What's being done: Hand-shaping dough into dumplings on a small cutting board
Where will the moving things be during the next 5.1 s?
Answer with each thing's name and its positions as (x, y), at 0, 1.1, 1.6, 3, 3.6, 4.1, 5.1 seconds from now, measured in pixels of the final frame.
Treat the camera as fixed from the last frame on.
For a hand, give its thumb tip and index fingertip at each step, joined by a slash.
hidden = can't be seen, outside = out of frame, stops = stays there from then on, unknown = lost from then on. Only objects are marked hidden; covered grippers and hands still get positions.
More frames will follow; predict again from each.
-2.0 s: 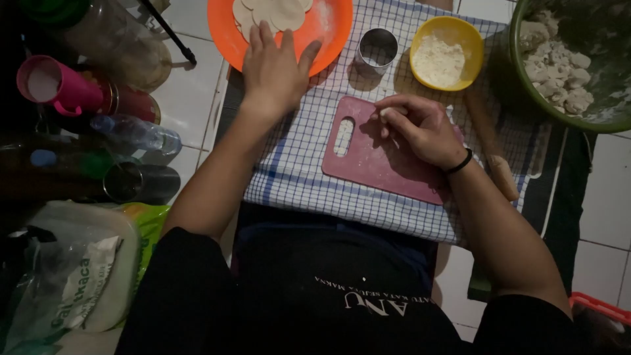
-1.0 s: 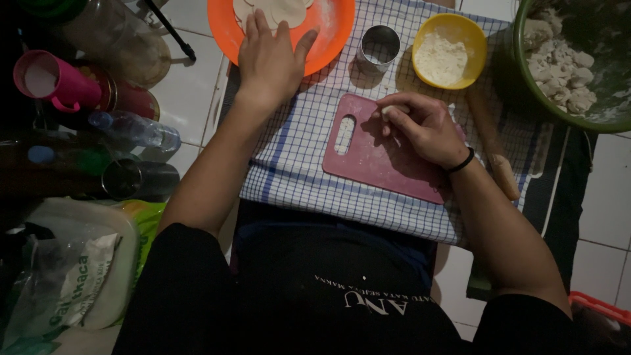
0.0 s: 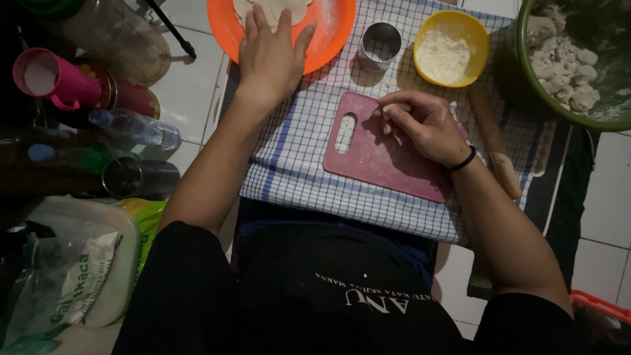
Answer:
small piece of white dough: (388, 108) (385, 110) (395, 104) (396, 107) (402, 114) (400, 110) (396, 118)
left hand: (309, 32)/(284, 10) (328, 41)/(302, 5) (392, 94)/(392, 82) (393, 77)/(402, 96) (390, 81)/(399, 100) (395, 75)/(405, 98) (393, 83)/(401, 103)
right hand: (389, 114)/(379, 104) (385, 118)/(377, 103) (397, 114)/(380, 95) (395, 111)/(377, 103) (398, 115)/(385, 121) (375, 134)/(376, 107) (400, 112)/(385, 130)

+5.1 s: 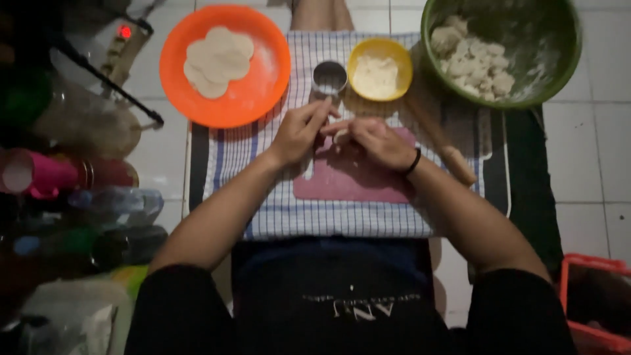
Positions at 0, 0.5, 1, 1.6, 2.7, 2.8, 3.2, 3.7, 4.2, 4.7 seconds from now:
right hand: (344, 129)/(337, 148) (339, 140)/(328, 122) (337, 151)/(328, 147) (339, 132)/(323, 120) (338, 137)/(326, 134) (332, 152)/(320, 126) (335, 145)/(320, 129) (334, 145)/(324, 142) (336, 146)/(328, 140) (337, 150)/(324, 138)

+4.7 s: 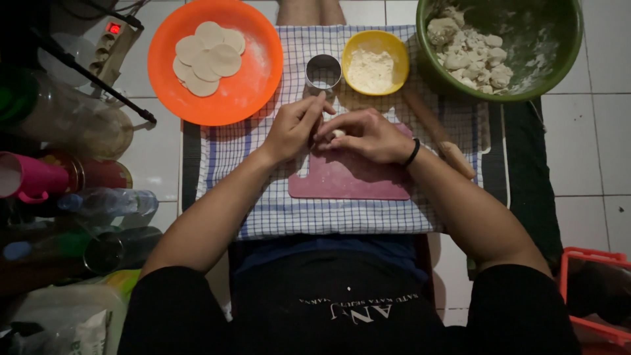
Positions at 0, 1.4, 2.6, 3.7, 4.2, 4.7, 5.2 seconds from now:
small piece of white dough: (338, 134) (337, 127) (332, 123) (334, 127) (335, 129) (332, 133) (335, 110)
left hand: (321, 97)/(334, 115) (315, 95)/(333, 112) (314, 95)/(332, 110) (318, 94)/(333, 117) (318, 97)/(333, 114) (317, 97)/(333, 114) (323, 98)/(337, 100)
right hand: (331, 147)/(318, 135) (335, 129)/(320, 108) (339, 119)/(321, 98) (326, 149)/(314, 124) (334, 136)/(323, 128) (337, 131)/(325, 135) (342, 121)/(327, 91)

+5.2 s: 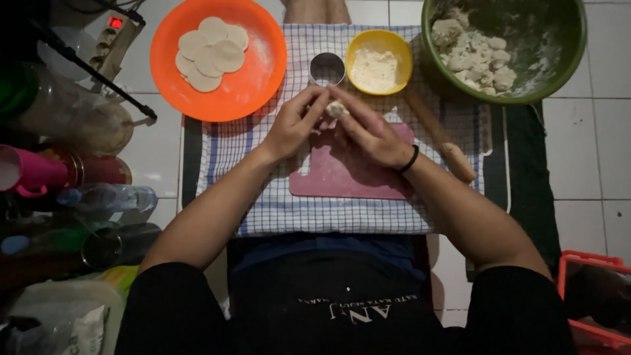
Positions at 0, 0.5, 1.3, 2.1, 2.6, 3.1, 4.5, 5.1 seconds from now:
small piece of white dough: (336, 109) (336, 118) (339, 115) (342, 122) (343, 116) (338, 113) (343, 116) (338, 106)
left hand: (325, 97)/(339, 100) (338, 127)/(345, 111) (329, 109)/(331, 137) (335, 116)/(335, 141) (338, 115)/(334, 140) (327, 96)/(344, 128) (339, 111)/(337, 138) (325, 96)/(333, 129)
right hand: (344, 121)/(329, 91) (342, 128)/(337, 87) (347, 122)/(343, 141) (343, 123)/(343, 146) (340, 120)/(345, 143) (347, 105)/(348, 140) (339, 118)/(348, 138) (346, 111)/(340, 138)

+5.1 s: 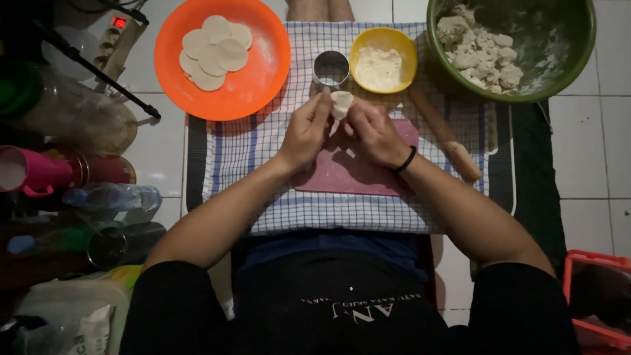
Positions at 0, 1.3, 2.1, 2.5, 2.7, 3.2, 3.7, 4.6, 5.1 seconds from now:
small piece of white dough: (341, 104) (343, 108) (343, 115) (345, 113) (344, 112) (339, 110) (342, 120) (340, 121) (338, 117)
left hand: (328, 94)/(335, 127) (332, 99)/(338, 128) (340, 106)/(333, 134) (338, 106)/(335, 135) (339, 107)/(333, 136) (332, 100)/(330, 130) (339, 106)/(330, 136) (333, 99)/(333, 136) (333, 99)/(327, 138)
right hand: (349, 109)/(344, 135) (358, 100)/(358, 134) (334, 124)/(349, 144) (337, 121)/(348, 139) (336, 121)/(347, 137) (331, 129)/(343, 136) (333, 131)/(344, 139) (336, 126)/(344, 140) (336, 124)/(346, 139)

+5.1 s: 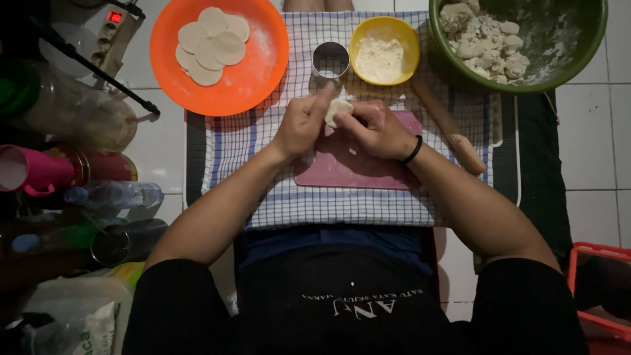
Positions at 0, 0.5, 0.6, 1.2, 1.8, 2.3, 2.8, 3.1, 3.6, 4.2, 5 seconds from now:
small piece of white dough: (338, 110) (339, 105) (339, 105) (344, 101) (344, 99) (344, 109) (334, 103) (337, 101) (342, 110) (341, 103) (346, 108)
left hand: (333, 91)/(327, 132) (342, 98)/(331, 127) (343, 98)/(333, 126) (340, 106)/(335, 129) (346, 106)/(342, 121) (340, 100)/(337, 118) (340, 99)/(333, 114) (335, 100)/(330, 114) (342, 108)/(343, 108) (328, 88)/(338, 104) (337, 94)/(338, 104)
right hand: (337, 117)/(347, 133) (336, 115)/(346, 131) (338, 115)/(346, 130) (344, 108)/(354, 130) (344, 105)/(353, 128) (335, 121)/(346, 135) (336, 116)/(353, 137) (333, 118)/(350, 136) (335, 124)/(352, 138) (334, 118)/(348, 136) (337, 119)/(349, 135)

